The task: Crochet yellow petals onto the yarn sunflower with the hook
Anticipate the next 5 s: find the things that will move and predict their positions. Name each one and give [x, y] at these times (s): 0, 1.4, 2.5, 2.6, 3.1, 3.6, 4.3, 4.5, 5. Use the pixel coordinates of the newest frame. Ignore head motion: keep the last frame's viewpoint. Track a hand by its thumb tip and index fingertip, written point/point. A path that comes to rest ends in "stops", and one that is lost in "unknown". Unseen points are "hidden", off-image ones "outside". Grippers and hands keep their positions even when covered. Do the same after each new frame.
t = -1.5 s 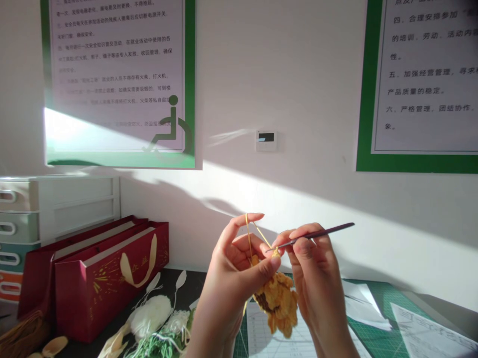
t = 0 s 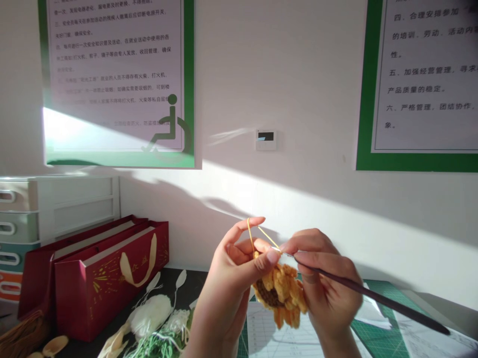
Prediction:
yellow crocheted sunflower: [279, 292] [276, 290] [276, 304] [274, 303] [274, 292] [277, 284] [277, 284] [274, 280] [270, 273]
dark-handled crochet hook: [362, 290] [302, 236] [314, 250] [323, 243] [302, 238] [314, 233] [346, 275] [342, 304] [313, 307]
left hand: [283, 251]/[264, 221] [278, 241]/[259, 212] [285, 268]/[260, 209] [284, 269]/[259, 208] [285, 256]/[261, 214] [282, 254]/[263, 220] [280, 259]/[260, 221] [279, 258]/[259, 219] [282, 250]/[250, 212]
right hand: [299, 262]/[299, 261] [291, 230]/[290, 244] [297, 251]/[293, 253] [304, 244]/[299, 249] [287, 237]/[282, 242] [300, 232]/[299, 238] [298, 256]/[292, 259] [290, 263]/[284, 264] [283, 257]/[276, 259]

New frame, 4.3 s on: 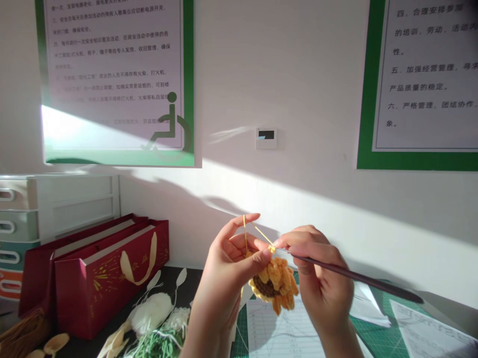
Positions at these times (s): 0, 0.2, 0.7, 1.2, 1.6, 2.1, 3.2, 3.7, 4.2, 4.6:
yellow crocheted sunflower: [275, 281] [272, 277] [268, 271] [275, 270] [272, 276] [276, 280] [275, 294] [274, 286] [280, 279] [279, 280]
dark-handled crochet hook: [346, 272] [341, 301] [311, 305] [305, 231] [292, 232] [293, 233] [305, 248] [294, 237] [312, 230] [326, 233]
left hand: [279, 256]/[258, 218] [278, 255]/[257, 216] [280, 247]/[249, 209] [283, 248]/[253, 209] [283, 245]/[258, 208] [284, 243]/[257, 210] [282, 258]/[250, 204] [289, 255]/[255, 207] [286, 253]/[261, 212] [280, 254]/[260, 215]
right hand: [296, 253]/[290, 256] [289, 261]/[282, 261] [282, 254]/[274, 256] [299, 224]/[296, 242] [289, 224]/[283, 241] [288, 226]/[282, 239] [286, 248]/[284, 253] [287, 233]/[281, 245] [296, 230]/[293, 236] [310, 233]/[303, 239]

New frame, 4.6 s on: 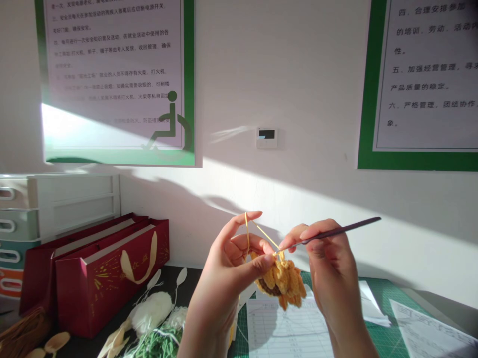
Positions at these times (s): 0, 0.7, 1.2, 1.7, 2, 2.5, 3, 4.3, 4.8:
yellow crocheted sunflower: [281, 280] [281, 278] [270, 271] [272, 267] [278, 276] [278, 277] [270, 277] [279, 308] [278, 298]
dark-handled crochet hook: [329, 234] [361, 269] [323, 291] [341, 244] [300, 234] [307, 239] [320, 316] [321, 239] [357, 260]
left hand: [282, 254]/[261, 215] [281, 259]/[258, 216] [282, 249]/[251, 213] [281, 249]/[244, 204] [283, 250]/[256, 208] [284, 248]/[254, 209] [293, 261]/[261, 216] [282, 281]/[260, 205] [286, 264]/[246, 197]
right hand: [312, 233]/[305, 240] [303, 255]/[301, 260] [281, 257]/[282, 264] [310, 241]/[303, 244] [293, 227]/[290, 245] [293, 231]/[294, 248] [290, 261]/[281, 269] [315, 237]/[307, 249] [308, 256]/[307, 257]

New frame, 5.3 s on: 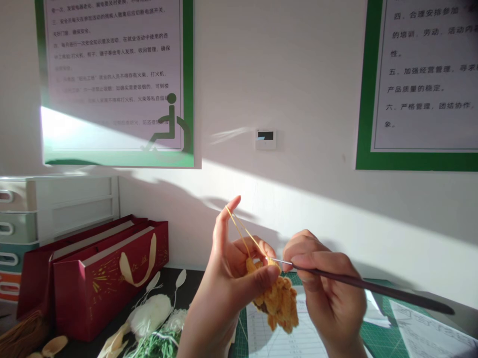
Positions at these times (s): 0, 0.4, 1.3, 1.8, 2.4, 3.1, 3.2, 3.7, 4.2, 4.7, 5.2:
yellow crocheted sunflower: [277, 298] [275, 297] [278, 301] [285, 302] [290, 305] [288, 305] [288, 305] [289, 303] [285, 302] [283, 297] [280, 287]
dark-handled crochet hook: [358, 283] [347, 285] [322, 248] [322, 249] [324, 250] [318, 249] [318, 249] [317, 249] [319, 248] [307, 245] [301, 243]
left hand: [283, 261]/[237, 200] [286, 262]/[229, 199] [291, 263]/[234, 201] [288, 263]/[245, 203] [284, 251]/[230, 200] [274, 250]/[232, 203] [276, 249]/[233, 203] [276, 248]/[235, 206] [278, 247]/[235, 208] [283, 252]/[231, 200] [284, 248]/[230, 201]
right hand: [299, 268]/[297, 268] [291, 263]/[304, 276] [303, 234]/[310, 265] [307, 233]/[314, 264] [305, 232]/[313, 264] [302, 232]/[306, 264] [301, 233]/[307, 263] [301, 234]/[308, 264] [297, 236]/[308, 260] [294, 231]/[299, 252] [294, 232]/[293, 253]

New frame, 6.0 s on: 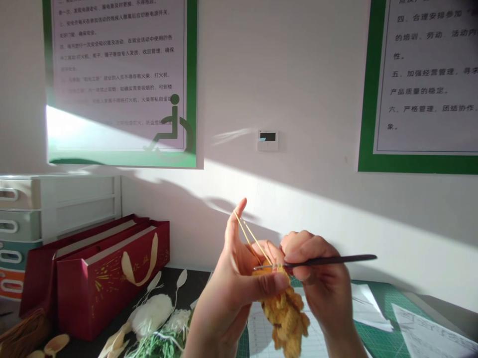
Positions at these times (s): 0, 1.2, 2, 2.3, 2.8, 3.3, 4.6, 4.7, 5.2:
yellow crocheted sunflower: [284, 311] [291, 299] [283, 289] [284, 287] [279, 279] [273, 274] [279, 277] [279, 278] [282, 280]
dark-handled crochet hook: [317, 262] [315, 239] [340, 242] [349, 254] [356, 300] [330, 314] [331, 253] [332, 250] [317, 240]
left hand: [294, 277]/[243, 203] [289, 263]/[256, 210] [287, 259]/[251, 211] [286, 260]/[251, 211] [289, 259]/[249, 209] [293, 255]/[250, 208] [283, 261]/[252, 211] [282, 261]/[250, 209] [291, 259]/[251, 209]
right hand: [298, 266]/[293, 268] [308, 238]/[300, 245] [319, 248]/[312, 249] [312, 256]/[306, 258] [297, 269]/[292, 266] [287, 266]/[284, 268] [308, 251]/[303, 253] [312, 248]/[305, 251] [299, 240]/[292, 245]

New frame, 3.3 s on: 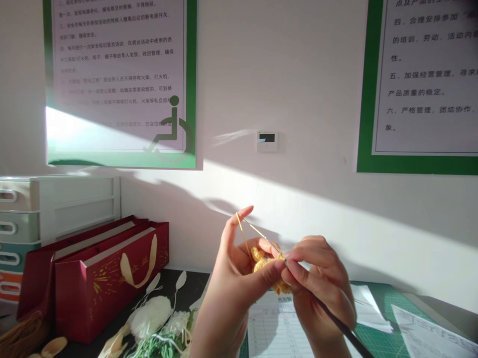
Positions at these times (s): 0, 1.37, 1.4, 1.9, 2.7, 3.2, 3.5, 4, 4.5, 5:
yellow crocheted sunflower: [273, 273] [279, 277] [279, 278] [282, 280] [276, 278] [278, 281] [281, 284] [284, 291] [285, 292] [286, 296]
dark-handled crochet hook: [329, 313] [330, 253] [331, 250] [316, 241] [321, 237] [324, 242] [325, 239] [325, 240] [323, 239] [331, 245]
left hand: [292, 255]/[250, 209] [282, 261]/[252, 212] [281, 261]/[250, 210] [290, 259]/[251, 210] [291, 267]/[253, 213] [294, 264]/[256, 214] [291, 267]/[260, 218] [290, 268]/[267, 223] [290, 271]/[268, 223] [289, 272]/[272, 226]
right hand: [287, 266]/[284, 268] [307, 251]/[302, 253] [311, 248]/[304, 251] [298, 240]/[291, 245] [309, 236]/[304, 243] [305, 241]/[299, 249] [309, 239]/[305, 245] [310, 241]/[304, 248] [309, 239]/[305, 248] [319, 252]/[310, 255]

